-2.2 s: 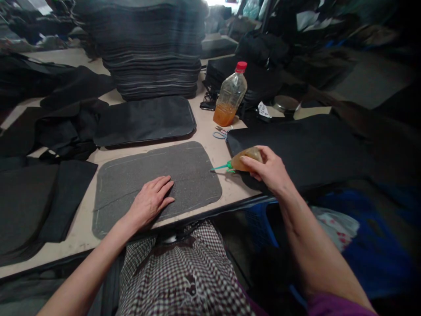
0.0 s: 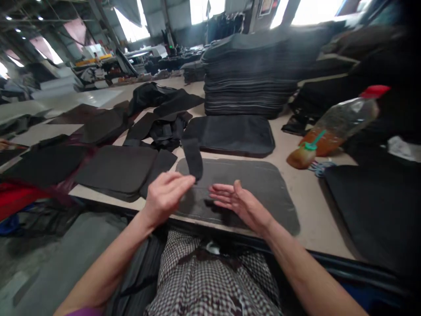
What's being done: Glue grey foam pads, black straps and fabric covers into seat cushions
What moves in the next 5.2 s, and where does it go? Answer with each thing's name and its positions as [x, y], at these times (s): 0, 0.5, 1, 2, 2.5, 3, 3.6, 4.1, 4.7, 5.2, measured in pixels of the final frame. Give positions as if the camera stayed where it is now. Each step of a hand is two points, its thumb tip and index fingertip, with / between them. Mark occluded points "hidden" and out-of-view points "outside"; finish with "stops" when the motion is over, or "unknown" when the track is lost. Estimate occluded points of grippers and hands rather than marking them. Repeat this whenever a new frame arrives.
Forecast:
black fabric strap: [193, 158] [257, 219] [256, 218] [263, 231] [246, 220] [255, 221] [262, 222] [285, 211] [265, 218] [267, 238]
black fabric strap: hidden hidden hidden [279, 222] [296, 263] outside outside [326, 300] [290, 290] [300, 288]
left hand: [186, 189]/[197, 181] [226, 213]/[229, 204] [257, 213]/[249, 210] [247, 190]/[245, 189] [232, 177]/[228, 176] [273, 206]/[263, 206] [295, 208]/[283, 203] [308, 188]/[285, 190] [264, 182]/[255, 186] [248, 224]/[255, 224]
right hand: [234, 181]/[214, 188] [246, 213]/[243, 215] [245, 220]/[243, 216] [275, 257]/[251, 237] [310, 263]/[311, 273] [399, 292]/outside [317, 281]/outside [315, 273]/[314, 270] [269, 249]/[264, 256] [288, 252]/[287, 253]

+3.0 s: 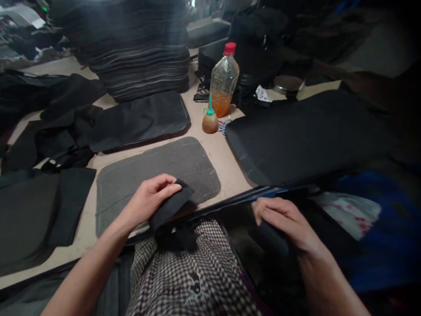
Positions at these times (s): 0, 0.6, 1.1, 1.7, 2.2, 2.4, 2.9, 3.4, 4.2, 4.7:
black fabric strap: [170, 209] [194, 195] [194, 184] [180, 199] [186, 216] [181, 205] [181, 188] [182, 178] [179, 175] [179, 175]
black fabric strap: [273, 239] [236, 252] [229, 240] [210, 247] [219, 238] [217, 235] [205, 231] [202, 218] [201, 223] [198, 230]
left hand: [180, 187]/[177, 188] [212, 170]/[204, 169] [201, 156]/[193, 163] [165, 168]/[164, 173] [161, 219]/[165, 216] [154, 211]/[158, 205] [165, 158]/[162, 163] [167, 149]/[165, 150] stops
right hand: [256, 209]/[264, 225] [222, 230]/[241, 242] [220, 224]/[222, 219] [191, 224]/[193, 229] [208, 214]/[209, 213] [206, 214]/[206, 214] [193, 206]/[192, 201] [193, 193]/[195, 183] [190, 198]/[193, 189] [192, 199]/[193, 189]

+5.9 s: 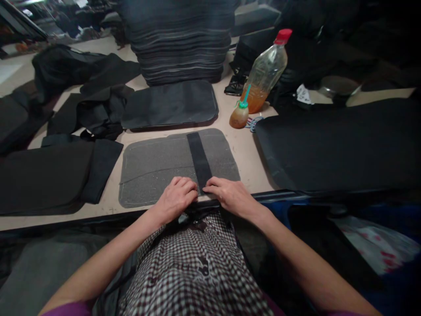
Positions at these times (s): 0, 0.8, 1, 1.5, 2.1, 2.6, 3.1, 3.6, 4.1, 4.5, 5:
black fabric strap: [199, 162] [199, 162] [199, 162] [199, 162] [200, 159] [200, 158] [199, 165] [200, 169] [201, 168] [203, 172] [205, 174]
left hand: [198, 200]/[196, 197] [196, 192]/[194, 193] [195, 191]/[192, 193] [195, 193]/[193, 191] [197, 181]/[203, 181] [180, 132]/[183, 131] [183, 133]/[182, 133] [183, 140]/[185, 142] [185, 138]/[189, 133] [194, 141]/[195, 136] [196, 140]/[203, 134]
right hand: [217, 191]/[203, 191] [217, 191]/[203, 191] [217, 191]/[203, 191] [216, 196]/[204, 192] [218, 196]/[204, 190] [209, 186]/[201, 185] [206, 156]/[195, 149] [205, 156]/[195, 150] [204, 155]/[196, 150] [203, 155]/[196, 150] [208, 158]/[198, 155]

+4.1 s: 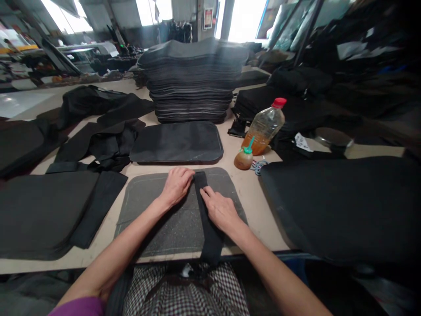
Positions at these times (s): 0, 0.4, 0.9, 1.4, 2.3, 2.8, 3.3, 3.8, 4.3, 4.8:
small glue squeeze bottle with green nozzle: [243, 160] [243, 160] [243, 160] [243, 160] [244, 158] [250, 151] [242, 166] [233, 185] [223, 180] [229, 178]
black fabric strap: [207, 213] [208, 218] [210, 221] [211, 226] [210, 219] stops
black fabric strap: [212, 247] [213, 246] [213, 248] [213, 250] [227, 185] [237, 176] [243, 188] [251, 205] hidden hidden
left hand: [191, 179]/[195, 174] [199, 181]/[200, 175] [202, 180]/[209, 175] [203, 182]/[201, 183] [200, 194]/[200, 194] stops
right hand: [210, 199]/[201, 191] [209, 200]/[201, 191] [214, 203]/[204, 197] [213, 202]/[204, 196] [238, 165]/[251, 158] [247, 154]/[247, 150] unknown

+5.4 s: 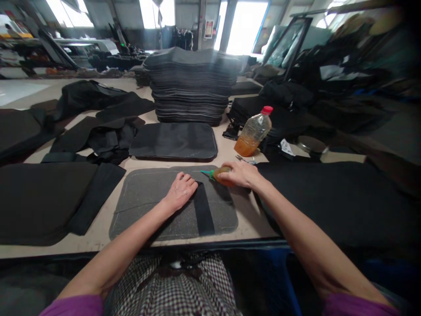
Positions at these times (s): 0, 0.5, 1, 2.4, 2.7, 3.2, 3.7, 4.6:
small glue squeeze bottle with green nozzle: [223, 175] [241, 172] [237, 168] [233, 170] stops
black fabric strap: [203, 210] [203, 210] [203, 209] [204, 197] stops
black fabric strap: hidden hidden [244, 192] [239, 198] [236, 203] [230, 212] stops
left hand: [195, 188]/[194, 188] [195, 187]/[195, 187] [194, 182]/[196, 183] [204, 223]/[207, 214] [203, 224]/[206, 217] [199, 210]/[203, 209] [195, 168]/[194, 164] [190, 173]/[193, 168]
right hand: [217, 174]/[222, 169] [237, 170]/[242, 164] [233, 171]/[236, 166] [229, 179]/[238, 171] [233, 197]/[233, 195] [213, 227]/[205, 221] stops

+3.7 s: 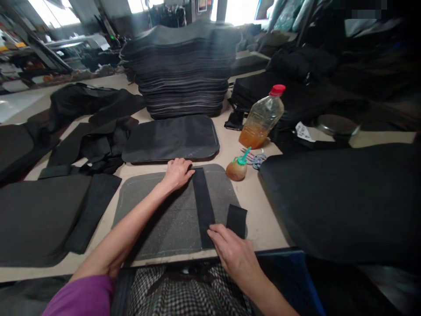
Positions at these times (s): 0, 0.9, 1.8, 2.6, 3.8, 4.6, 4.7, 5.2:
left hand: [193, 171]/[192, 165] [187, 177]/[190, 172] [202, 194]/[204, 181] [195, 172]/[192, 169] [194, 172]/[192, 170] [212, 205]/[205, 178] [211, 201]/[205, 177] [192, 173]/[189, 167]

